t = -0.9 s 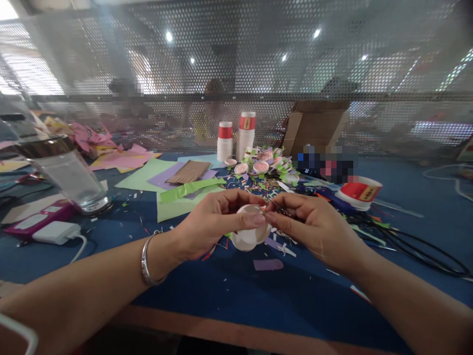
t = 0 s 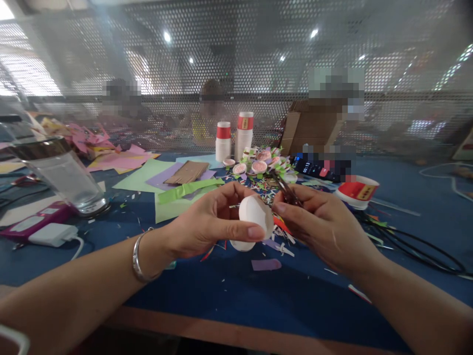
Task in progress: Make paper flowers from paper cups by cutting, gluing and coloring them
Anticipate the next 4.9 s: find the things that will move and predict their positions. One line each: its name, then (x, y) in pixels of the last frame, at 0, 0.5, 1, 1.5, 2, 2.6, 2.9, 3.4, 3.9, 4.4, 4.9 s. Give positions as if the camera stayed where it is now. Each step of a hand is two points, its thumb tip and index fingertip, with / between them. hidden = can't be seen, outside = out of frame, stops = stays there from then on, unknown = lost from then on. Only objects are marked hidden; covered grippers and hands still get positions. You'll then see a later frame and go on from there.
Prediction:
white paper cup bottom: (256, 217) (243, 196) (246, 202) (242, 202) (235, 203) (239, 213) (239, 214) (244, 222) (246, 223) (246, 225) (247, 227)
dark-handled scissors: (290, 195) (274, 205) (273, 207) (273, 208) (272, 209) (274, 210) (275, 211) (278, 215) (279, 216) stops
left hand: (266, 234)/(254, 205) (254, 205)/(243, 186) (258, 220)/(248, 193) (248, 204)/(245, 199) (249, 206)/(246, 191) (249, 206)/(239, 198) (250, 208)/(239, 198) (259, 214)/(246, 200) (257, 214)/(246, 198) (260, 217)/(247, 196) (260, 217)/(249, 199)
right hand: (270, 201)/(274, 211) (261, 203)/(266, 219) (262, 208)/(268, 227) (262, 213)/(266, 231) (260, 213)/(270, 228) (263, 215)/(274, 225) (262, 217)/(272, 226) (261, 220)/(270, 226) (263, 219)/(273, 229) (264, 223)/(272, 231) (261, 222)/(269, 232)

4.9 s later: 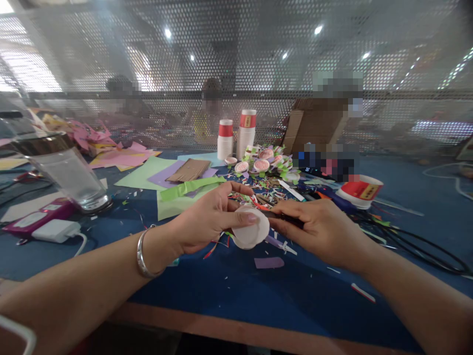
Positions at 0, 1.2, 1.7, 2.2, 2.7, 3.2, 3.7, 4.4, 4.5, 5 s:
white paper cup bottom: (251, 225) (225, 200) hidden hidden hidden (213, 217) stops
white paper cup bottom: (245, 242) (245, 242) (245, 242) (245, 242) (246, 238) (247, 254) (239, 253) stops
dark-handled scissors: (284, 217) (272, 227) (271, 226) (274, 226) (276, 226) (280, 226) (279, 230) (277, 225) (277, 226) (291, 240)
left hand: (265, 215)/(253, 197) (228, 188)/(228, 192) (237, 211)/(234, 212) (234, 206)/(234, 207) (253, 267)/(246, 240) (266, 278)/(261, 261) (246, 227)/(239, 214) (239, 212)/(235, 219) (236, 210)/(236, 216) (236, 194)/(236, 196)
right hand: (265, 220)/(273, 230) (260, 229)/(264, 221) (264, 231)/(268, 221) (266, 231)/(271, 219) (270, 230)/(272, 219) (274, 230)/(278, 222) (277, 234)/(278, 224) (278, 228)/(278, 219) (276, 223)/(279, 219) (317, 181)/(321, 190)

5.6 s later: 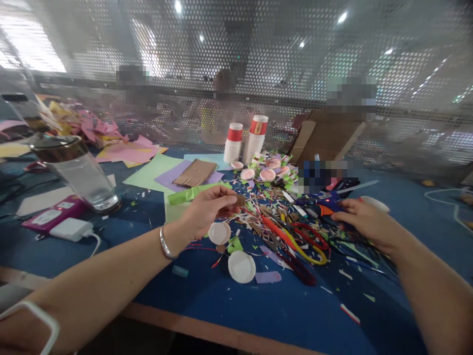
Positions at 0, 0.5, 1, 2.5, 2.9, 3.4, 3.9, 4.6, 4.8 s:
blue hot glue gun: (327, 204) (338, 188) (322, 199) (314, 216) (314, 217) (312, 217) (311, 217) (314, 201) (313, 198)
small brown cardboard disc: (239, 201) (240, 201) (243, 211) (248, 208) (248, 208) (248, 208) (247, 208) (243, 200) (240, 198)
left hand: (238, 196)/(234, 197) (243, 200)/(236, 197) (249, 208)/(240, 208) (250, 212)/(244, 206) (249, 212)/(245, 207) (249, 213)/(246, 208) (248, 215)/(246, 209) (241, 201)/(235, 199) (239, 197)/(232, 198)
right hand: (329, 212)/(330, 211) (323, 202)/(332, 211) (310, 217)/(311, 221) (295, 226)/(294, 233) (298, 228)/(298, 237) (299, 227)/(301, 239) (297, 227)/(300, 239) (298, 213)/(309, 227) (302, 209)/(314, 223)

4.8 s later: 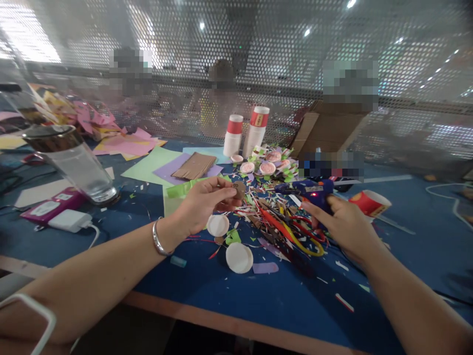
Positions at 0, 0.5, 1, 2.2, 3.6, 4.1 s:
blue hot glue gun: (313, 190) (307, 193) (298, 206) (297, 213) stops
small brown cardboard disc: (239, 190) (228, 179) (227, 179) (234, 187) (242, 199) (247, 206)
small purple paper strip: (265, 267) (265, 267) (265, 267) (265, 267) (264, 269) (265, 248)
left hand: (237, 190)/(231, 190) (226, 178)/(221, 183) (227, 177)/(221, 182) (234, 187)/(227, 191) (240, 197)/(232, 200) (245, 206)/(237, 207)
right hand: (301, 202)/(313, 216) (302, 199)/(309, 210) (297, 206)/(308, 222) (271, 236)/(267, 238) (267, 268)/(272, 269) (268, 262)/(277, 266)

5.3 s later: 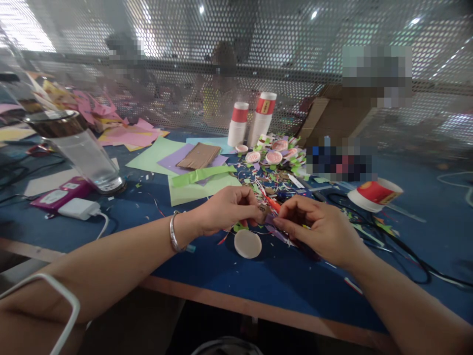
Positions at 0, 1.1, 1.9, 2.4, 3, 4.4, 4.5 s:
small brown cardboard disc: (262, 212) (269, 220) (272, 217) (276, 212) (285, 208) (283, 214) (283, 216)
small purple paper strip: (276, 228) (282, 231) (282, 234) (285, 235) (291, 223) (282, 231) (280, 232)
left hand: (266, 218)/(256, 212) (273, 228)/(261, 219) (279, 231)/(263, 216) (284, 224)/(270, 209) (302, 221)/(274, 206) (297, 218)/(281, 206) (297, 219)/(281, 206)
right hand: (271, 219)/(280, 223) (275, 223)/(283, 228) (277, 224)/(279, 226) (282, 220)/(285, 224) (291, 214)/(294, 222) (284, 221)/(287, 225) (283, 222)/(285, 225)

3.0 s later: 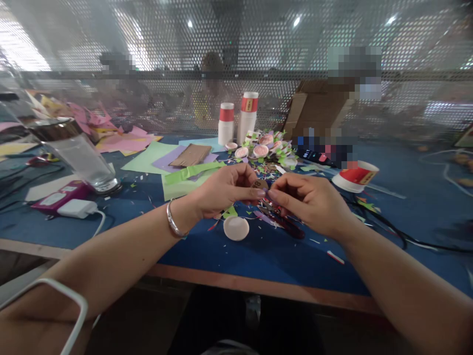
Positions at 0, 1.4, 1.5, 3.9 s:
small brown cardboard disc: (261, 187) (261, 195) (262, 196) (237, 174)
small purple paper strip: (267, 200) (262, 209) (260, 211) (228, 186)
left hand: (273, 194)/(252, 186) (271, 194)/(260, 188) (271, 195)/(261, 188) (237, 172)/(237, 173)
right hand: (267, 192)/(272, 201) (263, 200)/(267, 204) (262, 201)/(266, 205) unknown

